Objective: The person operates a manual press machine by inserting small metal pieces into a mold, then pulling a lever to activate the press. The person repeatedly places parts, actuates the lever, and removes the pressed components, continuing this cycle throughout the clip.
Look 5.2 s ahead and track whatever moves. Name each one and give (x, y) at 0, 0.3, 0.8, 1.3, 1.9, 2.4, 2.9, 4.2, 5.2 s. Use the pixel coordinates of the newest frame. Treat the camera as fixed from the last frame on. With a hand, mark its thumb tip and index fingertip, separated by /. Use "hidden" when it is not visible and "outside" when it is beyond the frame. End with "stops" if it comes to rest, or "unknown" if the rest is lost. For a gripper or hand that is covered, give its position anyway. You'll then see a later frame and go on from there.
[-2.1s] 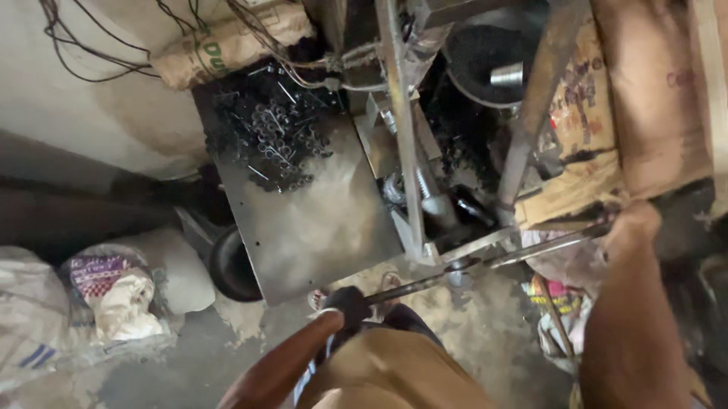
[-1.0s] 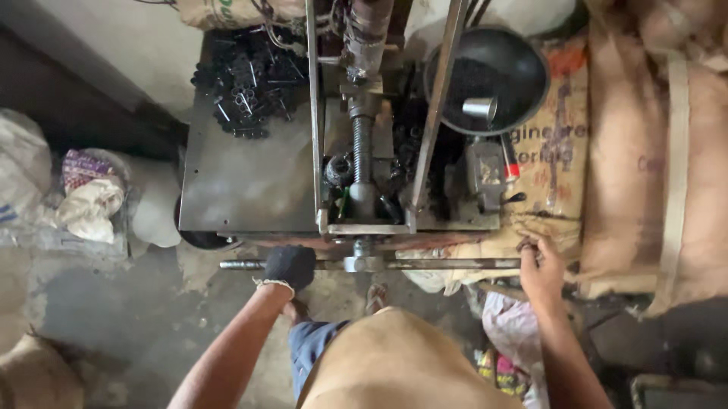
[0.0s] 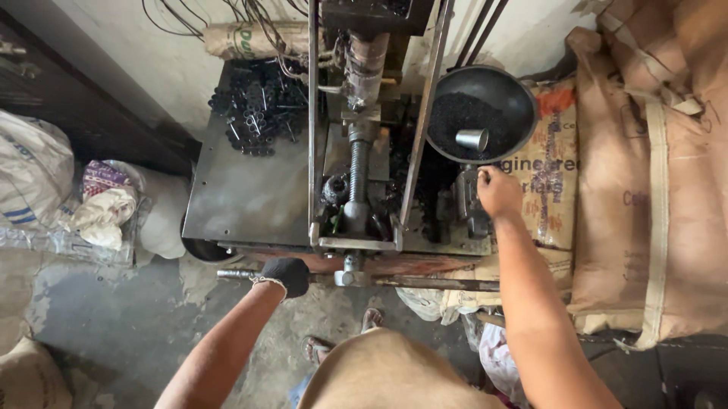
steel clamp screw handle bar: (353, 279) (355, 282) (358, 283) (360, 285) (360, 285) (362, 285) (366, 282) (375, 270) (378, 285)
red-handled control lever: (486, 177) (488, 177) (490, 179) (491, 179) (494, 177) (497, 176) (501, 177) (513, 202) (509, 194)
left hand: (305, 281)/(300, 281) (314, 281)/(304, 283) (316, 280)/(305, 281) (318, 280)/(302, 281) (317, 279)/(304, 281) (318, 281)/(304, 281) (321, 281)/(308, 280) (320, 282)/(314, 277) (275, 277)/(267, 274)
right hand: (482, 171)/(482, 167) (482, 172)/(482, 167) (484, 171)/(483, 168) (485, 169)/(486, 170) (489, 169)/(488, 167) (491, 168)/(490, 166) (495, 168)/(494, 166) (504, 223)/(506, 221) (513, 240)/(510, 219)

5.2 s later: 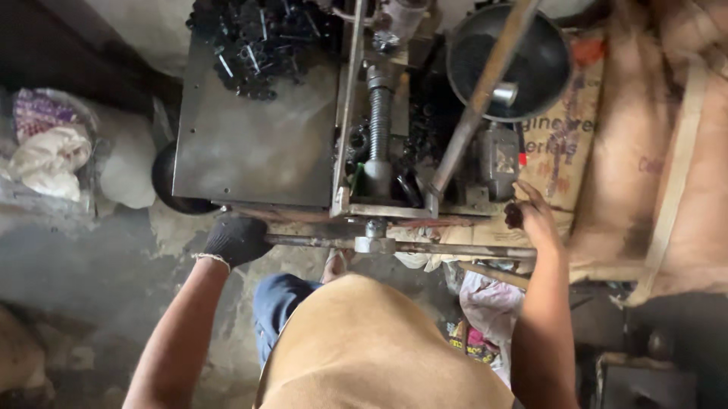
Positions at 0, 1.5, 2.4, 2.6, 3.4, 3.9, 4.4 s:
steel clamp screw handle bar: (374, 245) (375, 248) (413, 261) (398, 264) (373, 248) stops
brass mold top half: hidden hidden hidden hidden (395, 62) (337, 60) (256, 134)
brass mold half with round cavities: hidden hidden hidden hidden hidden (351, 84) (276, 155)
left hand: (273, 242)/(262, 239) (315, 239)/(321, 229) (258, 212)/(265, 205) (257, 212)/(265, 205) (372, 63)/(350, 44) (341, 97)/(319, 68) (265, 175)/(245, 138)
right hand: (521, 205)/(519, 183) (402, 250)/(388, 243) (571, 246)/(552, 248) (580, 256)/(564, 256) (419, 82)/(417, 92) (419, 102)/(419, 95) (375, 179)/(381, 172)

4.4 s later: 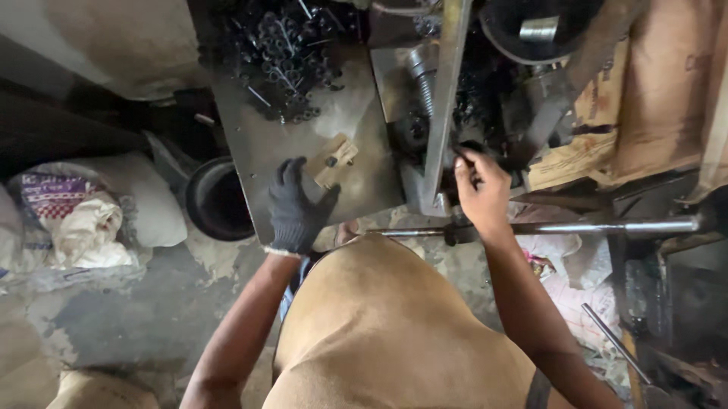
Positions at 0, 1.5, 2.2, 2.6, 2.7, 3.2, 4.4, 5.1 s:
brass mold top half: (332, 160) (353, 178) (284, 193) (292, 194) (295, 194) (301, 195) (300, 194) (312, 191)
brass mold half with round cavities: (340, 167) (358, 187) (329, 179) (329, 179) (329, 179) (329, 179) (332, 182) (328, 197)
black molded ring cluster: hidden hidden (334, 173) (353, 125) (339, 85) hidden hidden hidden
left hand: (334, 191)/(302, 160) (359, 199)/(360, 143) (309, 222)/(255, 165) (318, 224)/(257, 170) (319, 224)/(260, 171) (321, 224)/(269, 171) (318, 222)/(269, 171) (326, 224)/(295, 182)
right hand: (458, 163)/(461, 154) (465, 157)/(468, 151) (350, 166)/(357, 160) (358, 114)/(363, 115) (356, 81)/(366, 86) (327, 139)/(350, 104) (367, 187)/(334, 152) (332, 217)/(336, 169)

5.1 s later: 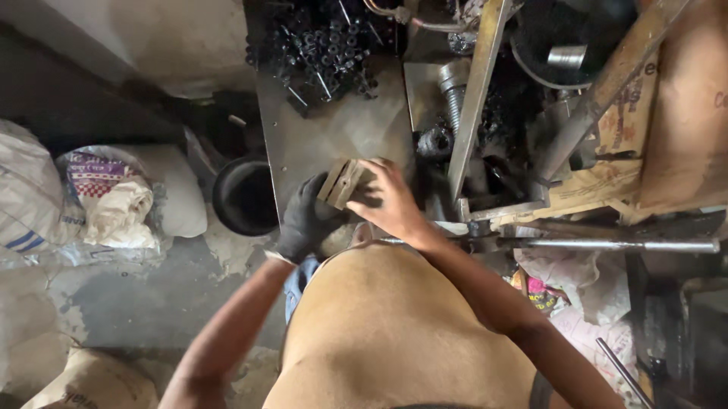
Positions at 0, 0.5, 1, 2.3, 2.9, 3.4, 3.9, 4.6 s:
steel clamp screw handle bar: (482, 242) (482, 242) (482, 242) (482, 242) (450, 242) (472, 239) (471, 253) (450, 243)
brass mold top half: (338, 183) (387, 99) (419, 55) hidden hidden hidden hidden hidden
brass mold half with round cavities: (355, 186) (401, 102) (432, 59) hidden hidden hidden hidden hidden
left hand: (347, 217)/(323, 174) (399, 120)/(376, 103) (403, 72)/(389, 51) (414, 100)/(410, 81) (334, 200)/(332, 181) (338, 210)/(341, 194) (391, 269)/(390, 253) (357, 257)/(339, 261)
right hand: (355, 209)/(364, 163) (496, 164)/(508, 148) (492, 159)/(497, 152) (536, 180)/(538, 168) (485, 231)/(491, 223) (563, 253)/(547, 238) (667, 222)/(677, 217) (589, 204)/(581, 205)

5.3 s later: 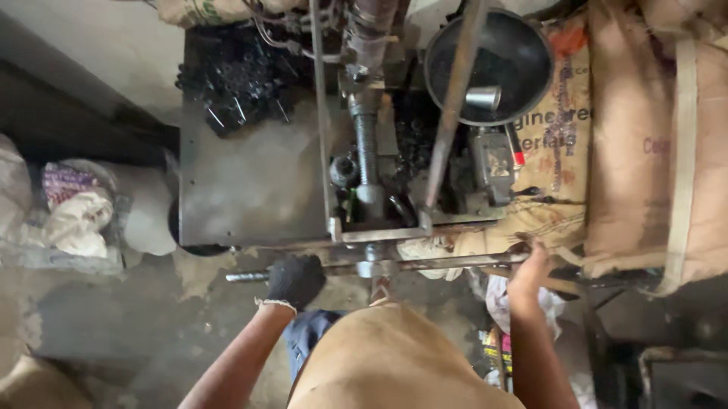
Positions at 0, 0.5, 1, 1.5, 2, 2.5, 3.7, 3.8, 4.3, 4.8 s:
red-handled control lever: (518, 155) (522, 170) (507, 143) (509, 147) (510, 149) (513, 148) (519, 152) (519, 153) (521, 147) (523, 143)
left hand: (317, 269)/(312, 269) (314, 270)/(312, 272) (314, 276)/(314, 275) (329, 281)/(317, 280) (330, 279)/(320, 280) (330, 281)/(318, 282) (332, 279)/(319, 280) stops
right hand: (540, 240)/(530, 239) (511, 181)/(520, 167) (507, 143)/(510, 135) (508, 144)/(509, 136) (508, 145)/(508, 137) (510, 144)/(509, 135) (516, 146)/(514, 136) (516, 146)/(515, 137) (521, 141)/(517, 131) (532, 136)/(529, 124)

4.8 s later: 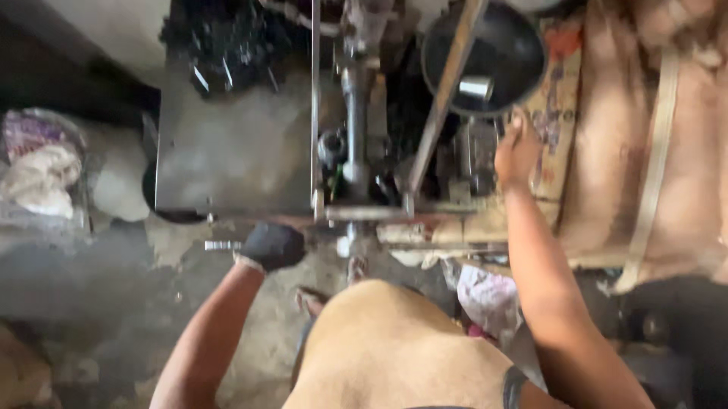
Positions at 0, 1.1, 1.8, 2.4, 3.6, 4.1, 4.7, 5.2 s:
steel clamp screw handle bar: (355, 245) (365, 246) (367, 256) (370, 250) (367, 252) (356, 251) (404, 248) (401, 259)
red-handled control lever: (507, 134) (512, 156) (512, 156) hidden hidden hidden hidden hidden
left hand: (304, 253)/(295, 250) (274, 253)/(261, 249) (262, 252)/(252, 251) (260, 255)/(253, 251) (278, 258)/(277, 255) (315, 249)/(322, 240) (260, 213)/(263, 203) (260, 216)/(266, 207)
right hand: (517, 125)/(515, 113) (507, 190)/(512, 175) (395, 70)/(397, 59) outside (512, 230)/(504, 224) (414, 250)/(407, 233) (335, 262)/(350, 260) (574, 242)/(558, 237)

